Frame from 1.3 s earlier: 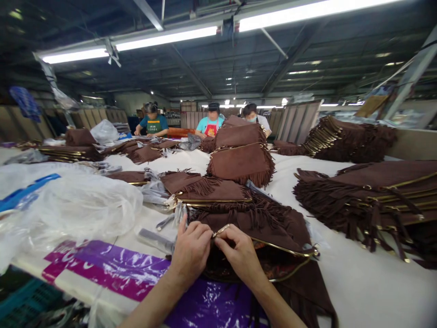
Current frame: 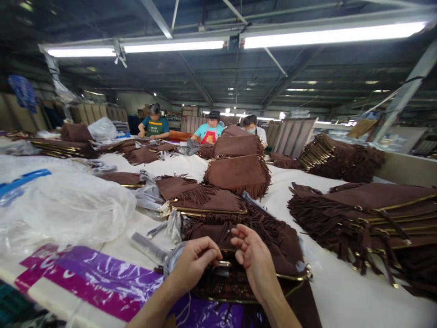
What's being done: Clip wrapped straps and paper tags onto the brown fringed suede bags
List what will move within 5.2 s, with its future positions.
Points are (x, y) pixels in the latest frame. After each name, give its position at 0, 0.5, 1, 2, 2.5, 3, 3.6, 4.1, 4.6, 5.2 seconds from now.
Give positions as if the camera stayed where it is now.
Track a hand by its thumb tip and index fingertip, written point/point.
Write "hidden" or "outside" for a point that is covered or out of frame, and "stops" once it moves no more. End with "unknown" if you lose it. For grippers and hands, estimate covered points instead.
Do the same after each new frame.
brown fringed suede bag: (242, 251) (239, 248) (242, 249) (239, 253) (240, 262) (241, 262) (237, 258) (237, 259) (232, 262) (233, 275)
coiled strap in gray wrap: (174, 260) (174, 260) (174, 260) (174, 260) (184, 265) outside (234, 278) hidden hidden hidden
left hand: (218, 252)/(220, 261) (220, 255)/(220, 267) (215, 252)/(215, 246) (210, 250)/(211, 247) (171, 278)/(188, 256) (208, 313)/(217, 292) (205, 266)/(209, 275) (198, 282)/(205, 287) (243, 310)/(252, 323) outside
right hand: (247, 230)/(237, 227) (229, 240)/(227, 238) (220, 248)/(217, 252) (218, 253)/(209, 250) (222, 287)/(213, 287) outside (264, 277)/(269, 270) (247, 276)/(242, 277) (322, 297)/(296, 272) outside

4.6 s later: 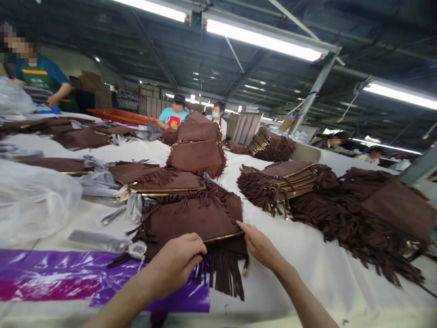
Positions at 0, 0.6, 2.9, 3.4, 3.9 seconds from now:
brown fringed suede bag: (191, 226) (191, 235) hidden hidden hidden
brown fringed suede bag: (167, 181) (167, 181) (167, 182) (175, 180) (210, 220)
left hand: (197, 253)/(203, 259) (252, 271)/(241, 259) (125, 186)/(134, 180) (200, 190)/(197, 192) (214, 239)/(211, 233)
right hand: (250, 234)/(237, 224) (239, 256)/(244, 268) unknown

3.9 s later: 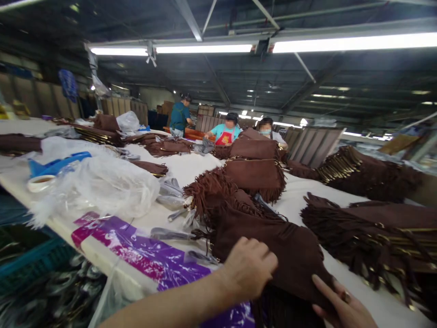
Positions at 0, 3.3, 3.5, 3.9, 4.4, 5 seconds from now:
brown paper tag with string: hidden (122, 210) (168, 231) (218, 239) (221, 255) (245, 311)
left hand: (274, 278)/(270, 267) (111, 187)/(112, 192) (157, 206)/(156, 208) (192, 225)/(191, 222) (219, 268)/(219, 276) (219, 265)/(212, 276)

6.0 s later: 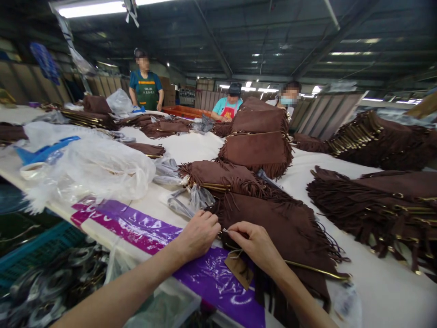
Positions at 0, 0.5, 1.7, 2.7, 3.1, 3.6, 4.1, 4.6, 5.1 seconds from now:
brown paper tag with string: (240, 269) (242, 266) (242, 268) (239, 265) (242, 263) (242, 265) (242, 263) (235, 259) (250, 255)
left hand: (215, 233)/(215, 234) (213, 225)/(215, 228) (211, 237)/(213, 240) (213, 215)/(214, 220) (220, 228)/(217, 232) (217, 225)/(214, 231) (221, 230)/(219, 233) (217, 227)/(217, 217) (223, 235)/(223, 211)
right hand: (231, 232)/(228, 239) (228, 227)/(230, 234) (222, 226)/(223, 233) (220, 222)/(218, 228) (220, 219)/(221, 231) (222, 217)/(224, 228) (223, 223)/(220, 223) (251, 276)/(232, 258) (250, 254)/(243, 258)

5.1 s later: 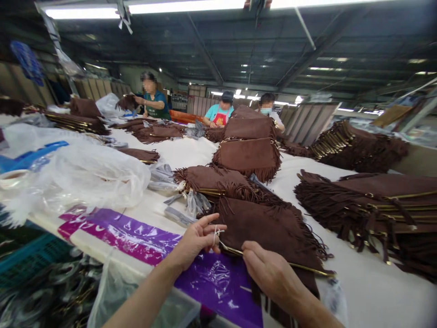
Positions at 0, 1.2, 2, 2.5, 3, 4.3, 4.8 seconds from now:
brown paper tag with string: (246, 258) hidden (178, 244) stops
left hand: (221, 239)/(220, 215) (173, 212)/(172, 210) (97, 208)/(112, 203) (112, 203)/(117, 200) (108, 198)/(114, 199) (112, 202)/(115, 204) (217, 273)/(228, 274)
right hand: (247, 256)/(241, 261) (237, 258)/(226, 252) unknown

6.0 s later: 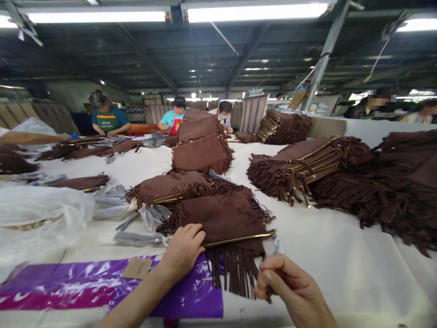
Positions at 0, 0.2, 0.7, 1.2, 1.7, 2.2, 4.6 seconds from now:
thin brown suede strip: (266, 278) (267, 266) hidden hidden hidden hidden hidden
left hand: (201, 246)/(206, 237) (198, 227)/(197, 233) (184, 212)/(182, 220) (180, 212)/(181, 218) (179, 214)/(181, 220) (179, 216)/(179, 220) outside
right hand: (267, 268)/(260, 273) (249, 258)/(250, 268) (206, 233)/(205, 241) (193, 232)/(193, 240) (184, 227)/(188, 229) (183, 227)/(183, 230) unknown

